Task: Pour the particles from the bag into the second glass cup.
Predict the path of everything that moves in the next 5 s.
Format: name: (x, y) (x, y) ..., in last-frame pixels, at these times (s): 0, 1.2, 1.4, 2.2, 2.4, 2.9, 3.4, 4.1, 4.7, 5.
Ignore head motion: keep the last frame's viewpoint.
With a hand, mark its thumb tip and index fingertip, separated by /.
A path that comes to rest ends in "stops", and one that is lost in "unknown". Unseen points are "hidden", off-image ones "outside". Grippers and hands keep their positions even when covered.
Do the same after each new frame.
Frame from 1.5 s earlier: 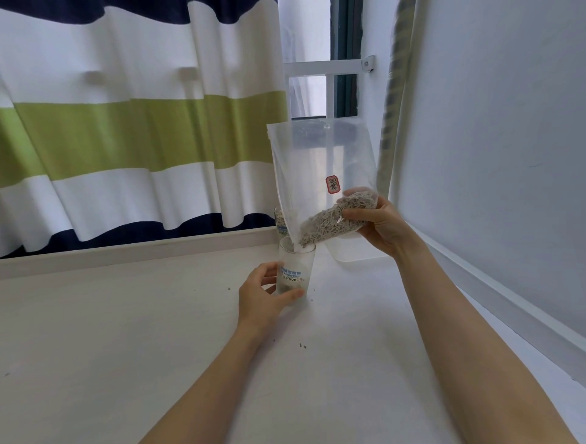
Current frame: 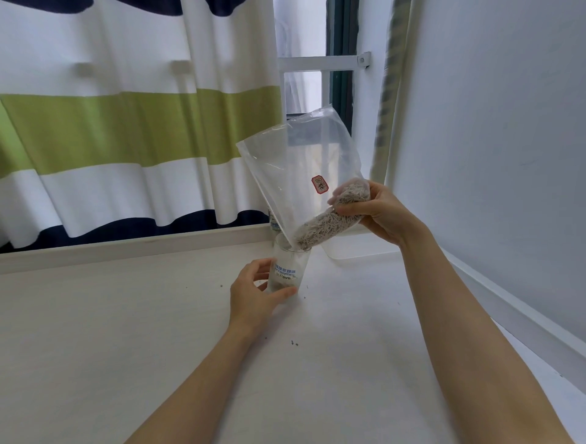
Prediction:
clear plastic bag with red label: (307, 178) (305, 171) (305, 173) (306, 180) (304, 179) (301, 180) (301, 175) (293, 179) (301, 175) (295, 181)
right hand: (337, 215)/(337, 197) (334, 211)/(334, 195) (334, 213)/(334, 197) (337, 221)/(335, 201) (334, 219)/(338, 200) (334, 212)/(337, 209) (336, 208)/(338, 201) (333, 205)/(331, 197) stops

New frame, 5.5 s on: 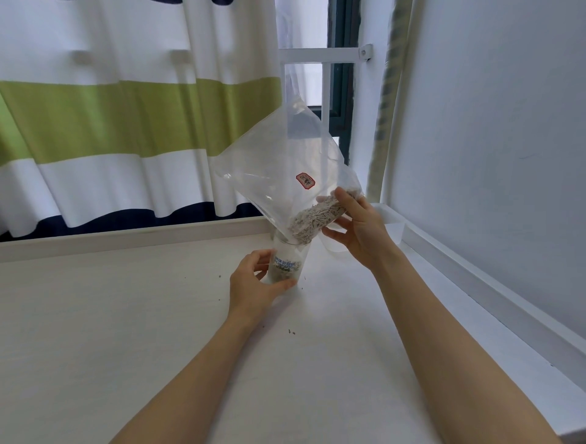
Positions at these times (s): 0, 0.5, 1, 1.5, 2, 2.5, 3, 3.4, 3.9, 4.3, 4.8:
clear plastic bag with red label: (290, 174) (288, 171) (289, 169) (288, 166) (282, 170) (279, 174) (279, 170) (279, 164) (281, 161) (278, 163) (274, 162)
right hand: (334, 190)/(330, 188) (336, 182)/(331, 181) (337, 180)/(333, 181) (338, 175)/(333, 182) (335, 176)/(328, 184) (320, 200)/(324, 191) (322, 199)/(322, 192) (327, 192)/(327, 181) (330, 187)/(328, 181) stops

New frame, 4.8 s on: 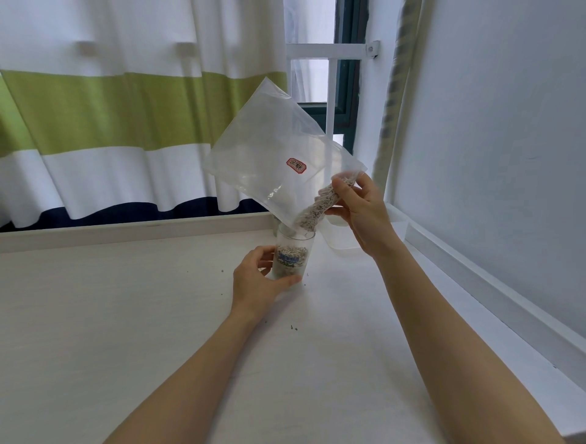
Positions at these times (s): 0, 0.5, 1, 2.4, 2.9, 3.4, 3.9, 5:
clear plastic bag with red label: (280, 157) (267, 157) (264, 161) (356, 187) (355, 169) (346, 172) (333, 155) (324, 189)
left hand: (300, 276)/(281, 250) (298, 276)/(278, 254) (298, 266)/(273, 241) (226, 238)/(248, 236) (255, 249)/(261, 237) (263, 258)/(267, 239) (273, 262)/(276, 242) (261, 244)/(264, 231)
right hand: (334, 180)/(333, 176) (320, 176)/(320, 176) (317, 173)/(318, 175) (349, 223)/(337, 220) (344, 213)/(336, 213) (342, 215)/(336, 212) (347, 195)/(348, 194) (339, 211)/(335, 215)

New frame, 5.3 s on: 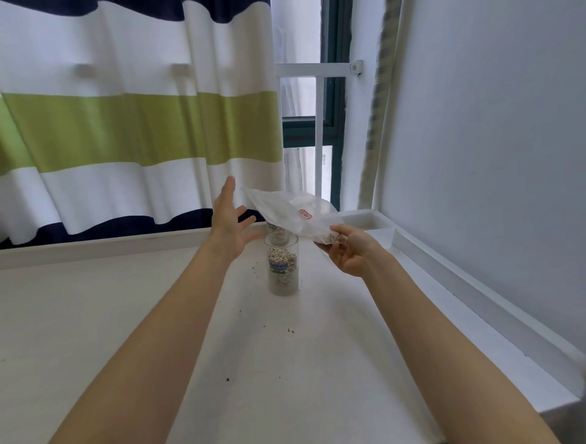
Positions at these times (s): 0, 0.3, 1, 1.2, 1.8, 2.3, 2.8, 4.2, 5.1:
clear plastic bag with red label: (298, 214) (300, 217) (302, 209) (300, 211) (299, 210) (296, 202) (291, 203) (286, 200) (281, 195)
left hand: (236, 179)/(234, 191) (263, 201)/(265, 203) (257, 213)/(259, 211) (256, 211)/(260, 209) (257, 209)/(261, 205) (257, 215)/(252, 199) (255, 218)/(253, 198) (253, 226)/(250, 207) (252, 228)/(247, 210)
right hand: (326, 228)/(319, 236) (333, 214)/(328, 224) (341, 206)/(337, 201) (344, 208)/(339, 201) (336, 209)/(329, 211) (334, 216)/(329, 201) (327, 210)/(326, 199) (325, 204)/(329, 189) (320, 198)/(325, 183)

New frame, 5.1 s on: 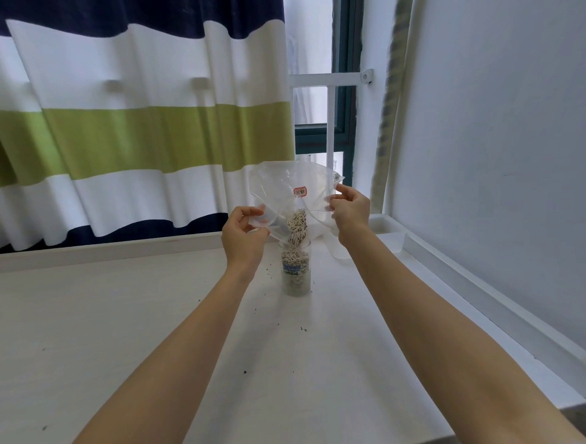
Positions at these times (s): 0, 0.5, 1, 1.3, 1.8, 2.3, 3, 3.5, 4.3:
left hand: (267, 231)/(263, 214) (268, 229)/(263, 213) (267, 233)/(260, 220) (266, 234)/(258, 222) (268, 236)/(260, 223) (268, 234)/(260, 224) stops
right hand: (332, 203)/(336, 188) (334, 202)/(337, 187) (336, 202)/(338, 187) (343, 204)/(347, 182) (346, 205)/(348, 180) (349, 197)/(354, 184) (350, 195)/(354, 179) (346, 202)/(351, 185) (342, 203)/(349, 184)

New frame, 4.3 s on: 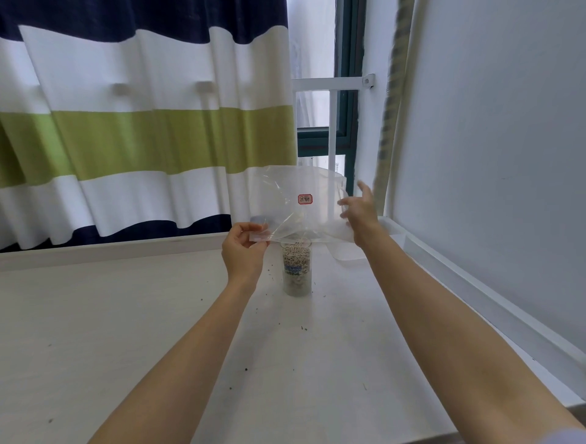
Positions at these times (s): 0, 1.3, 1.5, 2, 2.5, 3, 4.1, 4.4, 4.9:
clear plastic bag with red label: (299, 202) (299, 201) (299, 202) (299, 202) (298, 197) (296, 196) (304, 212) (298, 215) (313, 211)
left hand: (271, 237)/(261, 228) (269, 240)/(260, 231) (268, 241)/(260, 231) (269, 242)/(261, 231) (266, 238)/(259, 228) (262, 242)/(257, 231) (259, 215)/(257, 202) (270, 200)/(267, 196) (304, 182)/(300, 179)
right hand: (343, 205)/(351, 186) (348, 189)/(345, 188) (359, 189)/(372, 181) (346, 212)/(340, 214) (345, 213)/(334, 211) (345, 207)/(335, 207) (357, 199)/(359, 191) (323, 200)/(321, 184) (306, 176)/(306, 178)

